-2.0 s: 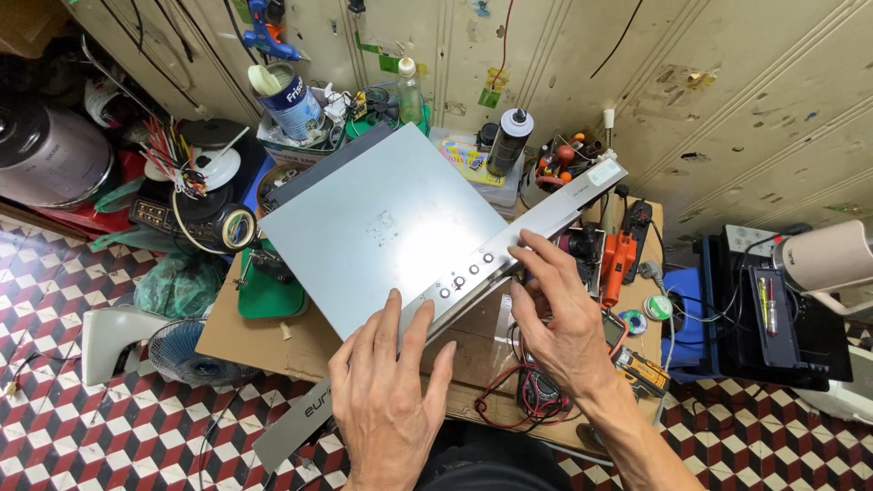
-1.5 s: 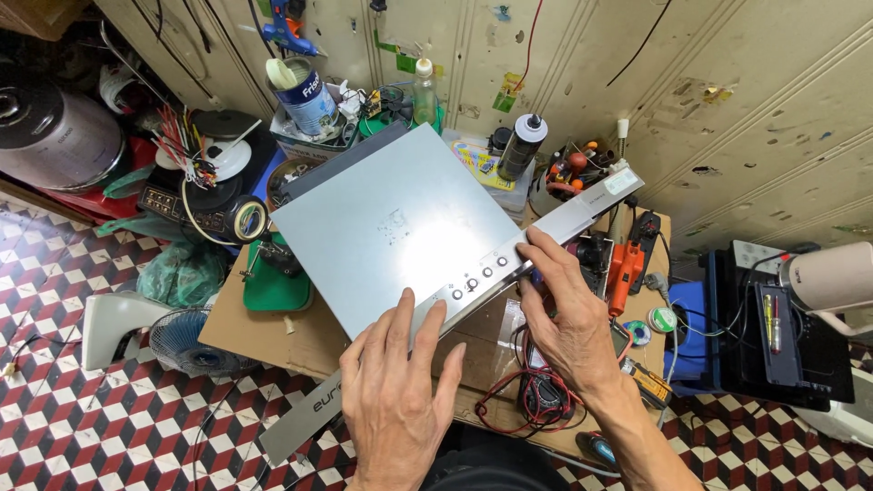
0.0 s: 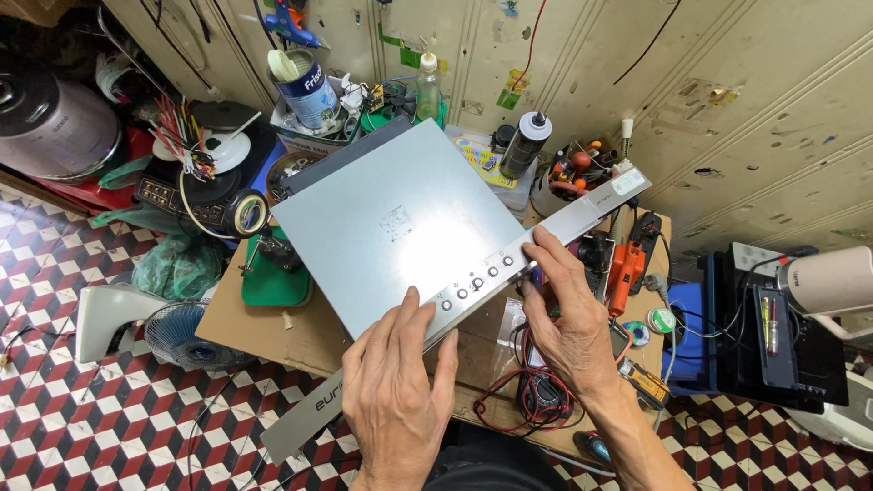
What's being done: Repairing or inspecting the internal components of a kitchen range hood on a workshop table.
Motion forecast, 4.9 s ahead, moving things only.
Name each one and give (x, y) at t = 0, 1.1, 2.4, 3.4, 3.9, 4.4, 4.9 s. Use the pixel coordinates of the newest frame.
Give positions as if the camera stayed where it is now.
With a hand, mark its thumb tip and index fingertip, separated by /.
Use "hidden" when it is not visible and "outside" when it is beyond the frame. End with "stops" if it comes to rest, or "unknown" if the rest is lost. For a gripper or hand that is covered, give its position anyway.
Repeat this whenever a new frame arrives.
left hand: (451, 342)/(423, 307) (463, 349)/(444, 307) (462, 351)/(443, 306) (462, 351)/(431, 296) (463, 349)/(422, 293) stops
right hand: (526, 289)/(531, 246) (526, 289)/(531, 246) (525, 290)/(530, 246) (523, 297)/(521, 259) (515, 305)/(508, 264) (502, 322)/(490, 282) (502, 332)/(495, 295)

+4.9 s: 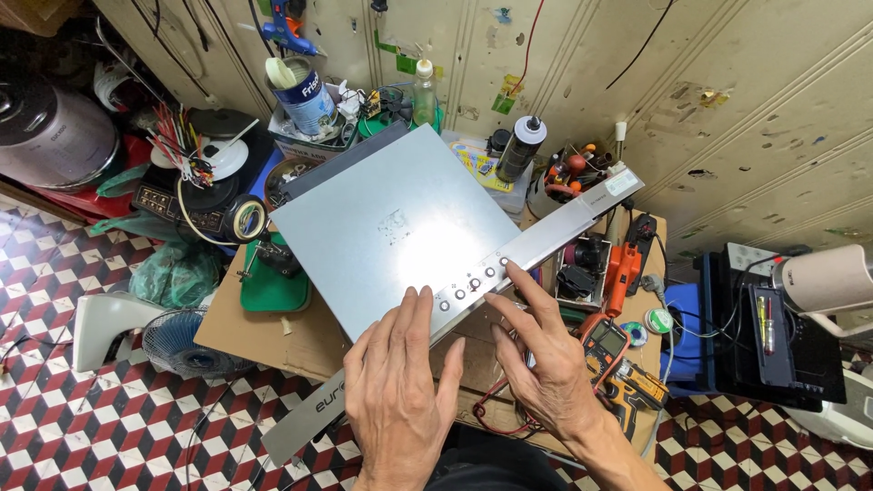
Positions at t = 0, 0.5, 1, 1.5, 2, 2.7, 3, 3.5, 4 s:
left hand: (461, 348)/(419, 295) (462, 349)/(426, 297) (465, 376)/(452, 331) (474, 342)/(515, 351) (462, 387)/(477, 396) (411, 427)/(427, 434) (425, 434)/(432, 430) (323, 453)/(340, 439) (255, 285)/(271, 269)
right hand: (496, 333)/(489, 296) (504, 337)/(500, 295) (539, 398)/(536, 376) (559, 387)/(541, 409) (491, 390)/(483, 404) (477, 414)/(470, 425) (490, 422)/(481, 427) (486, 419)/(474, 420) (407, 341)/(414, 312)

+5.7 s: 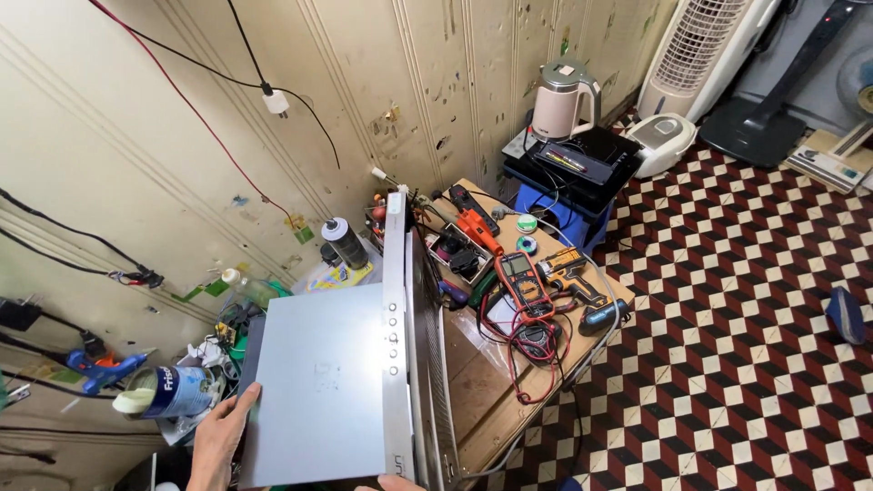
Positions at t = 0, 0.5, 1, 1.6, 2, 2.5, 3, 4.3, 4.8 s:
stainless steel range hood: (348, 379) (368, 377) (358, 370) (346, 365) (349, 358) (346, 356) (350, 359) stops
left hand: (256, 388)/(250, 402) (251, 378)/(246, 389) (259, 371)/(225, 367) (437, 366)/(382, 365) (428, 343)/(378, 344) (434, 255)/(391, 251) (446, 262)/(404, 252) stops

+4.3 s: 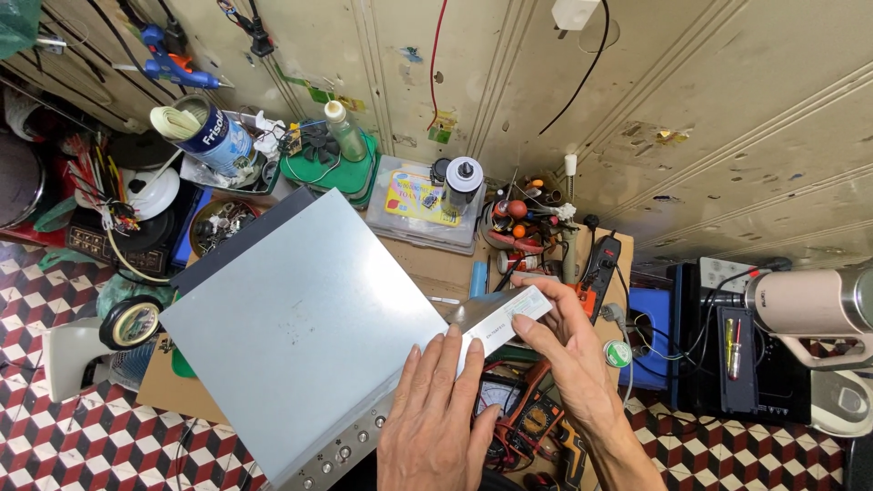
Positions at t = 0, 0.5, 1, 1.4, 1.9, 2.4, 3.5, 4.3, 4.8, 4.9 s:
stainless steel range hood: (322, 344) (323, 344) (323, 342) (324, 342) (324, 342) (325, 342) (337, 337) (298, 377) outside outside
left hand: (496, 415)/(473, 349) (495, 413)/(473, 348) (495, 412)/(474, 348) (495, 413)/(473, 349) (495, 412)/(474, 348) (496, 413)/(475, 348) outside/(57, 457) (238, 247)/(239, 260) (266, 319)/(255, 333) (285, 349)/(269, 356)
right hand: (520, 324)/(521, 285) (520, 328)/(522, 285) (522, 329)/(523, 285) (523, 329)/(523, 285) (523, 330)/(523, 285) (524, 329)/(524, 285) (522, 309)/(538, 270) (353, 444)/(386, 393) outside outside

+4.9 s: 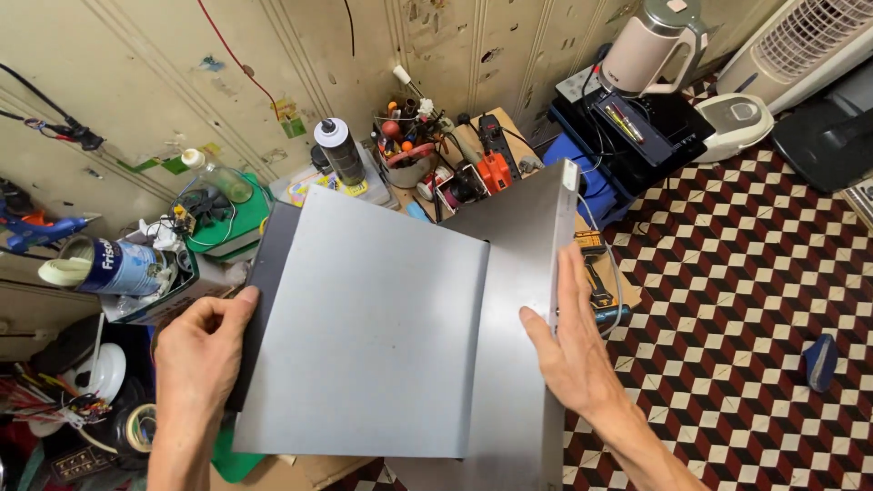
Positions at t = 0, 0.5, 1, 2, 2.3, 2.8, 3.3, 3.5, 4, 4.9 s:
stainless steel range hood: (409, 334) (468, 337) (452, 339) (398, 348) (404, 347) (452, 336) (452, 333) (453, 334) (455, 341) (429, 337)
left hand: (251, 296)/(249, 321) (410, 331)/(393, 329) (296, 322)/(315, 329) (247, 392)/(271, 374) (237, 387)/(263, 362) (289, 383)/(293, 345) (311, 375)/(324, 338) (316, 374)/(330, 341) (248, 389)/(255, 349) (249, 440)/(276, 405)
right hand: (526, 311)/(570, 247) (591, 305)/(603, 290) (604, 299)/(619, 302) (509, 245)/(525, 248) (520, 239)/(521, 254) (509, 239)/(506, 253) (523, 235)/(516, 249) (527, 236)/(518, 252) (524, 241)/(512, 253) (529, 255)/(525, 264)

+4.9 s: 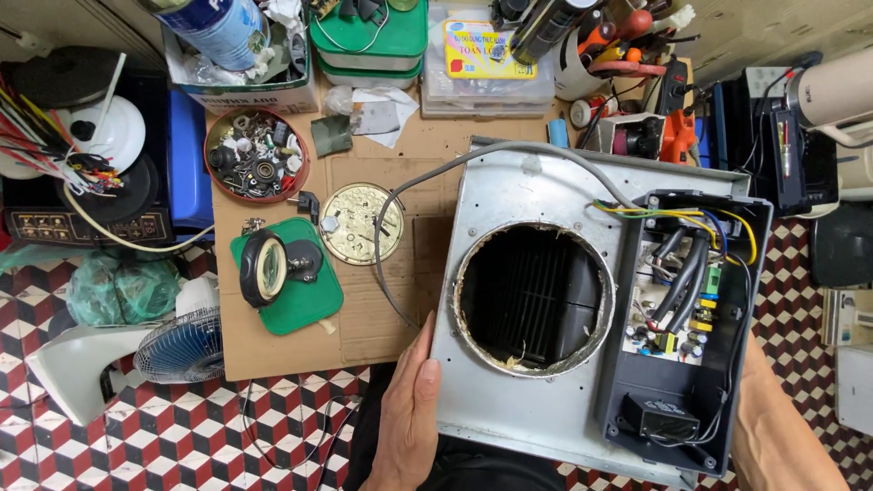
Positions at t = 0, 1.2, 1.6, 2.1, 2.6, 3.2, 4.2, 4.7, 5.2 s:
stainless steel range hood: (589, 311) (565, 312) (567, 313) (583, 318) (575, 312) (545, 301) hidden hidden (525, 292)
pink and black headlamp: (634, 139) (634, 139) (634, 139) hidden hidden hidden (649, 130) (656, 122) outside
left hand: (426, 360)/(429, 319) (419, 364)/(428, 324) (421, 364)/(431, 324) (423, 369)/(437, 324) (406, 370)/(417, 322) (391, 378)/(404, 365) unknown
right hand: (684, 264)/(673, 270) (695, 251)/(676, 258) (702, 250)/(679, 259) (706, 261)/(684, 271) (674, 239)/(647, 239) (678, 226)/(666, 227) (666, 132)/(676, 121) (675, 123)/(684, 122) outside

